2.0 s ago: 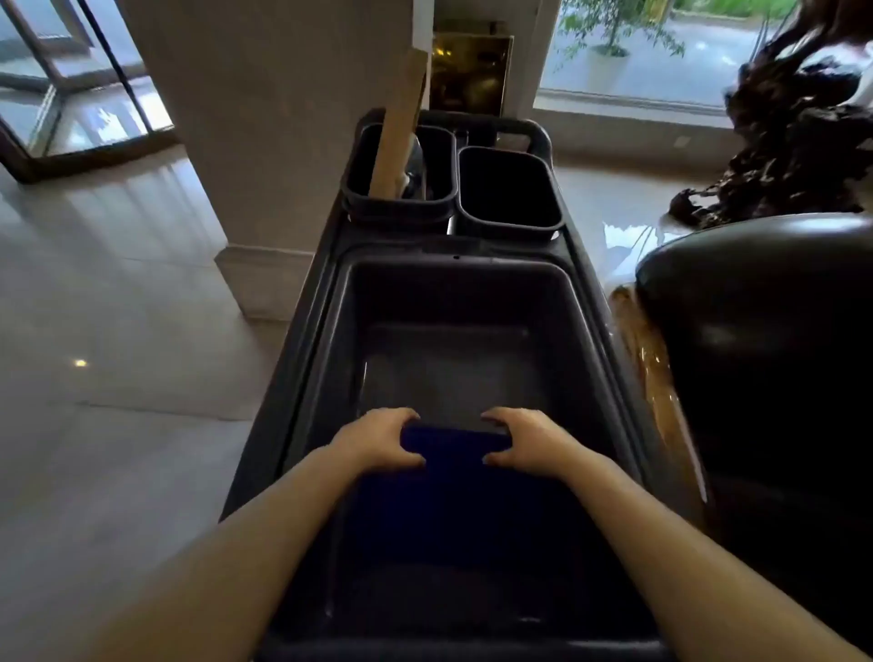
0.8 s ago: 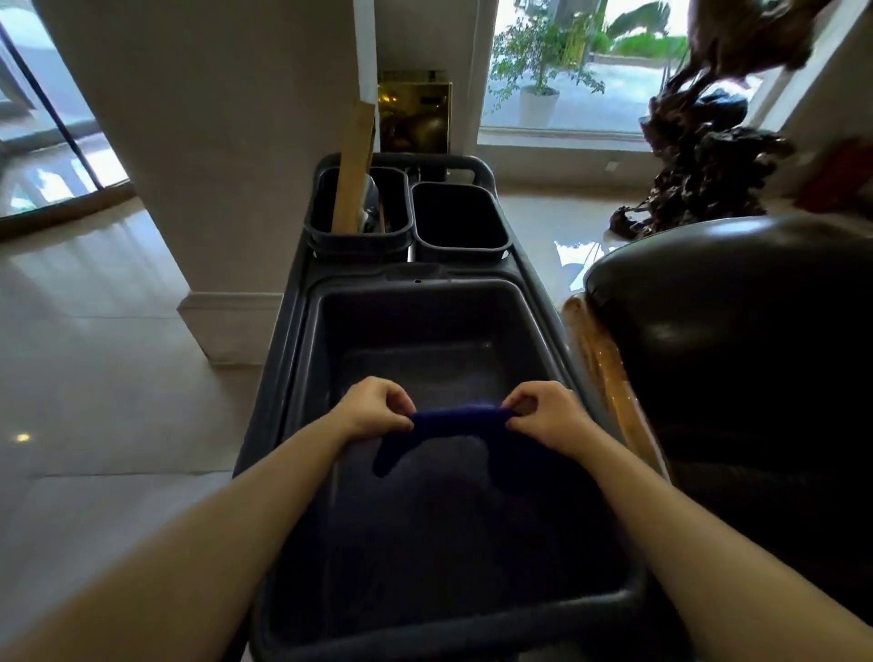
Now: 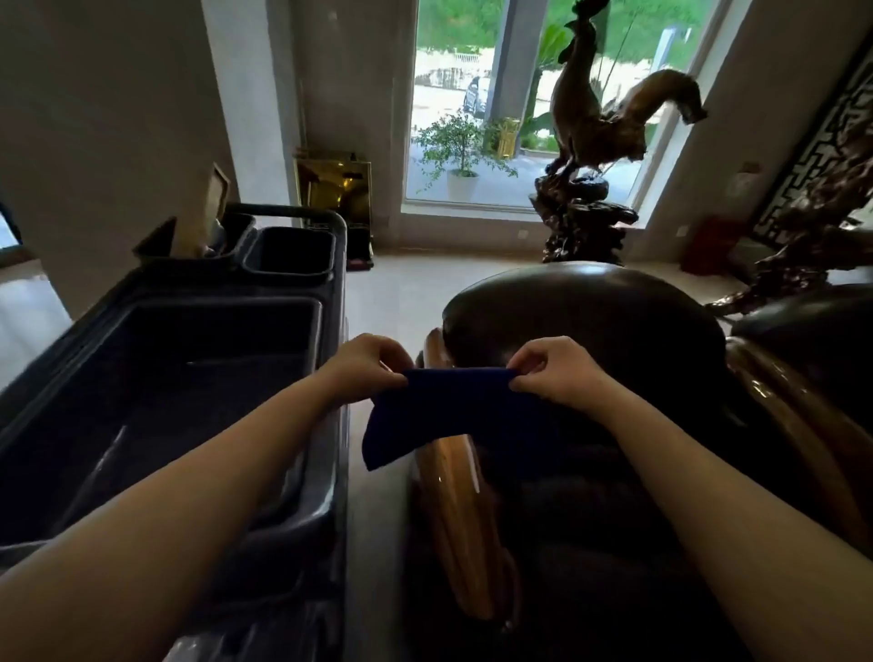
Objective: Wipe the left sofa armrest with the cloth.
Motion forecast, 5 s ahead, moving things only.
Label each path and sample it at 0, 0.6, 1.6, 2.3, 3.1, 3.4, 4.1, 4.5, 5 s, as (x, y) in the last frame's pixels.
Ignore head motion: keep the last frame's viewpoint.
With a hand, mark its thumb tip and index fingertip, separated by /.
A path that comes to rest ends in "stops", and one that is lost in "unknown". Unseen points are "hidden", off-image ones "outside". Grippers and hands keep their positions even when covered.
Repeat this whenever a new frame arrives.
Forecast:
blue cloth: (460, 410) (501, 532) (469, 509) (452, 404) (446, 376) (446, 375) (449, 399) (445, 381) (440, 373)
left hand: (398, 384)/(411, 377) (462, 522)/(472, 514) (467, 509)/(459, 481) (449, 402)/(442, 381) (444, 385)/(442, 361) (443, 382)/(441, 361) (446, 406)/(444, 387) (446, 394)/(441, 373) (445, 386)/(438, 366)
right hand: (510, 388)/(508, 375) (534, 529)/(531, 516) (477, 508)/(487, 481) (452, 400)/(466, 378) (449, 381)/(452, 361) (450, 379)/(449, 363) (453, 406)/(454, 390) (450, 374)/(453, 359) (445, 365)/(440, 353)

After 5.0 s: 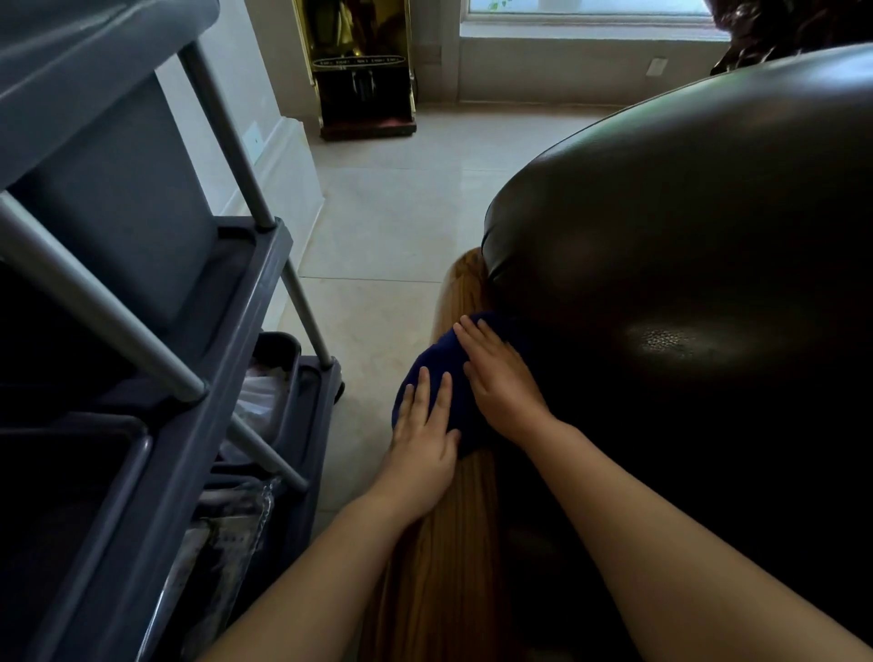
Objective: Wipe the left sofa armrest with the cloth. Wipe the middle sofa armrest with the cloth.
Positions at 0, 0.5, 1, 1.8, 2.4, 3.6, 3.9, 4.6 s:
blue cloth: (450, 379) (456, 456) (439, 566) hidden hidden hidden outside outside
left hand: (456, 422)/(444, 364) (429, 462)/(437, 419) (394, 577)/(397, 517) unknown
right hand: (466, 358)/(456, 319) (479, 453)/(463, 399) (483, 556)/(471, 516) unknown

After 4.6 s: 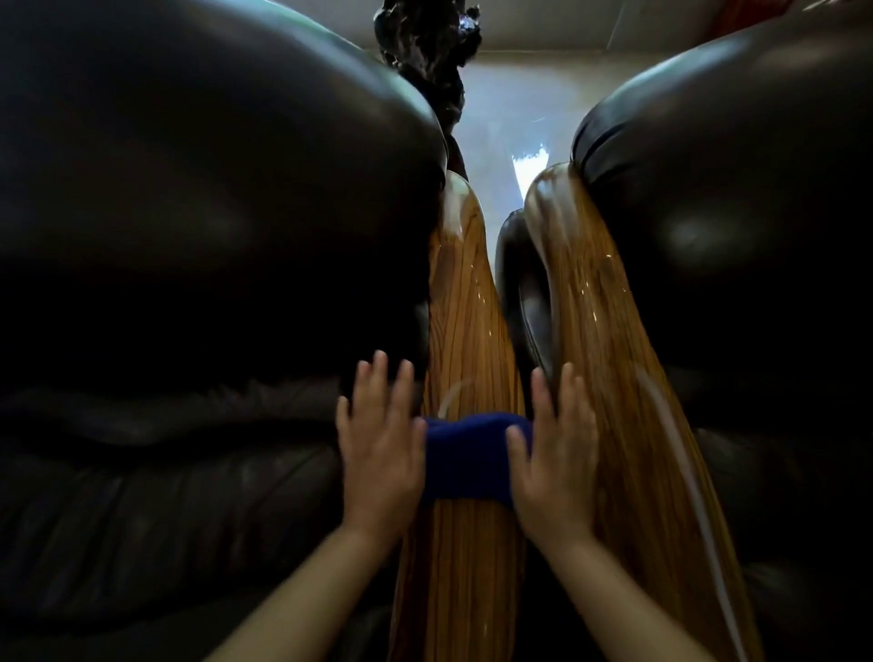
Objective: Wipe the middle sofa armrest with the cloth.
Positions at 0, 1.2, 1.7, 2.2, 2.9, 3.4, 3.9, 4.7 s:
blue cloth: (467, 459) (470, 294) (473, 333) (533, 395) outside outside outside (697, 598)
left hand: (418, 415)/(404, 360) (459, 304)/(457, 269) (457, 345)/(461, 322) (488, 357)/(492, 346) outside outside outside (701, 602)/(682, 553)
right hand: (512, 423)/(542, 367) (497, 314)/(500, 285) (510, 355)/(509, 335) (594, 375)/(582, 357) outside outside outside (711, 596)/(715, 541)

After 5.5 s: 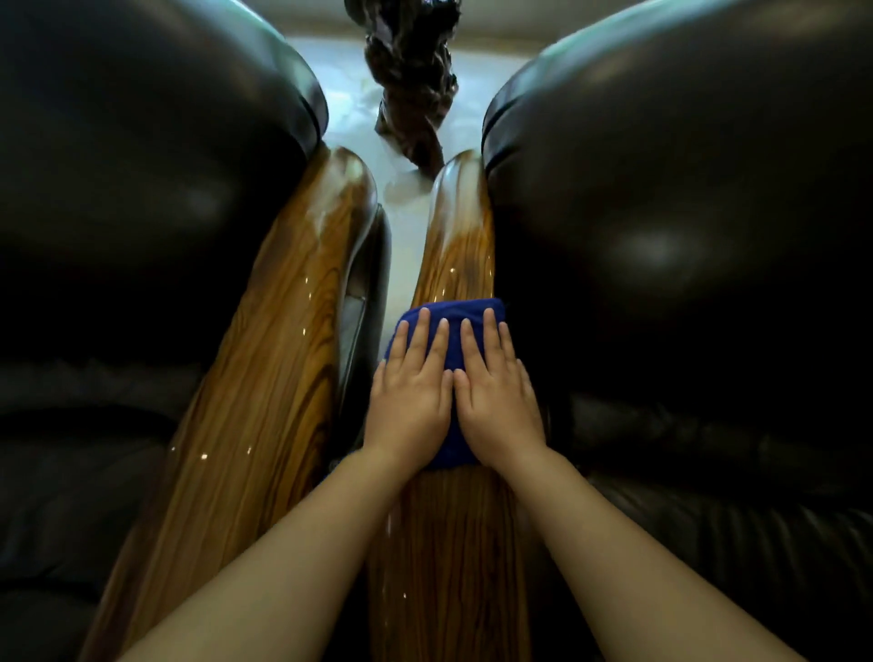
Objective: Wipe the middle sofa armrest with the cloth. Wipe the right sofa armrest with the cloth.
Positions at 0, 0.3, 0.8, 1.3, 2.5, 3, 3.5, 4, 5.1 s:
blue cloth: (453, 375) (446, 375) (447, 313) (454, 416) hidden hidden outside outside outside
left hand: (452, 368)/(439, 313) (435, 406)/(431, 333) (441, 336)/(431, 276) (424, 395)/(442, 364) unknown
right hand: (454, 367)/(469, 314) (458, 402)/(464, 335) (463, 326)/(473, 273) (490, 397)/(488, 374) unknown

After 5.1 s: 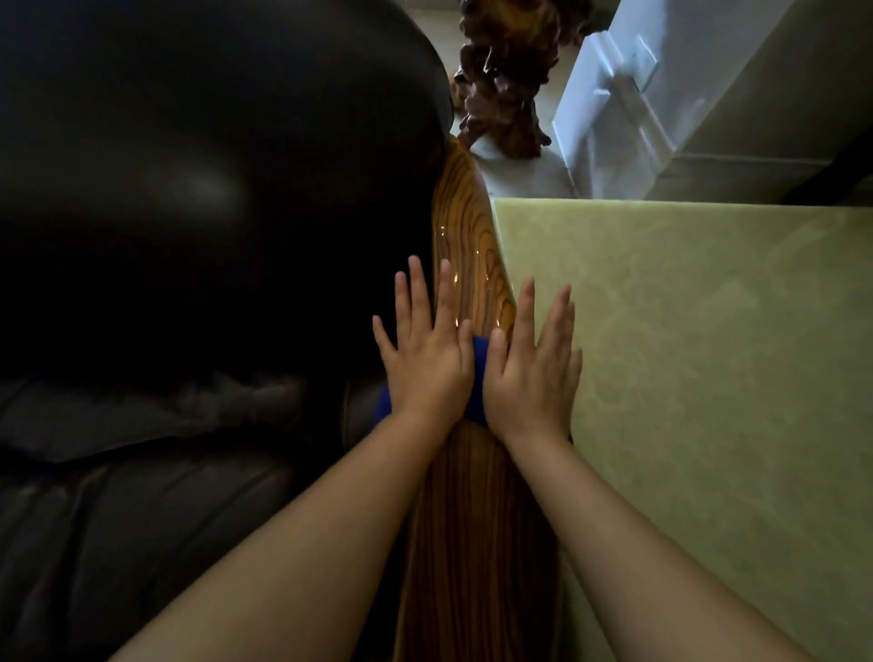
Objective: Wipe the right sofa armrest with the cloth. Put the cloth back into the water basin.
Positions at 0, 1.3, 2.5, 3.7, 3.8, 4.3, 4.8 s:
blue cloth: (471, 382) (468, 246) hidden hidden hidden hidden hidden
left hand: (466, 320)/(437, 261) (464, 255)/(464, 209) unknown
right hand: (495, 331)/(532, 280) (489, 260)/(495, 224) unknown

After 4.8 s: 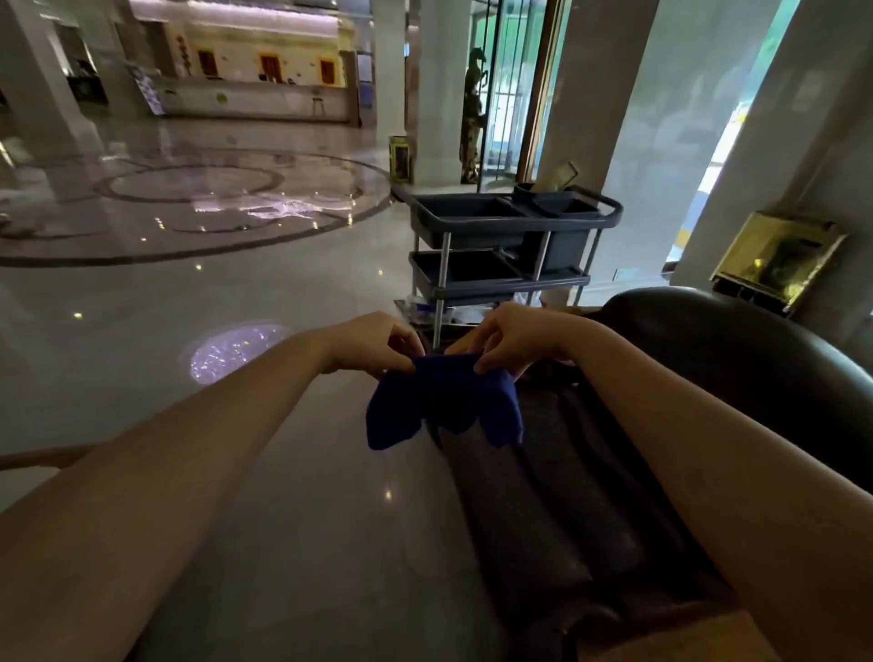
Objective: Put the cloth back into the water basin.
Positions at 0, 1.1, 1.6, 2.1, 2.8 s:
blue cloth: (445, 394) (404, 179) (428, 160) (462, 182) (455, 229)
left hand: (416, 366)/(427, 361) (393, 167)/(398, 165) (423, 150)/(426, 149) (456, 176)/(460, 177) (454, 224)/(458, 224)
right hand: (474, 368)/(468, 362) (416, 168)/(414, 166) (439, 154)/(438, 152) (470, 180)/(471, 181) (460, 231)/(463, 232)

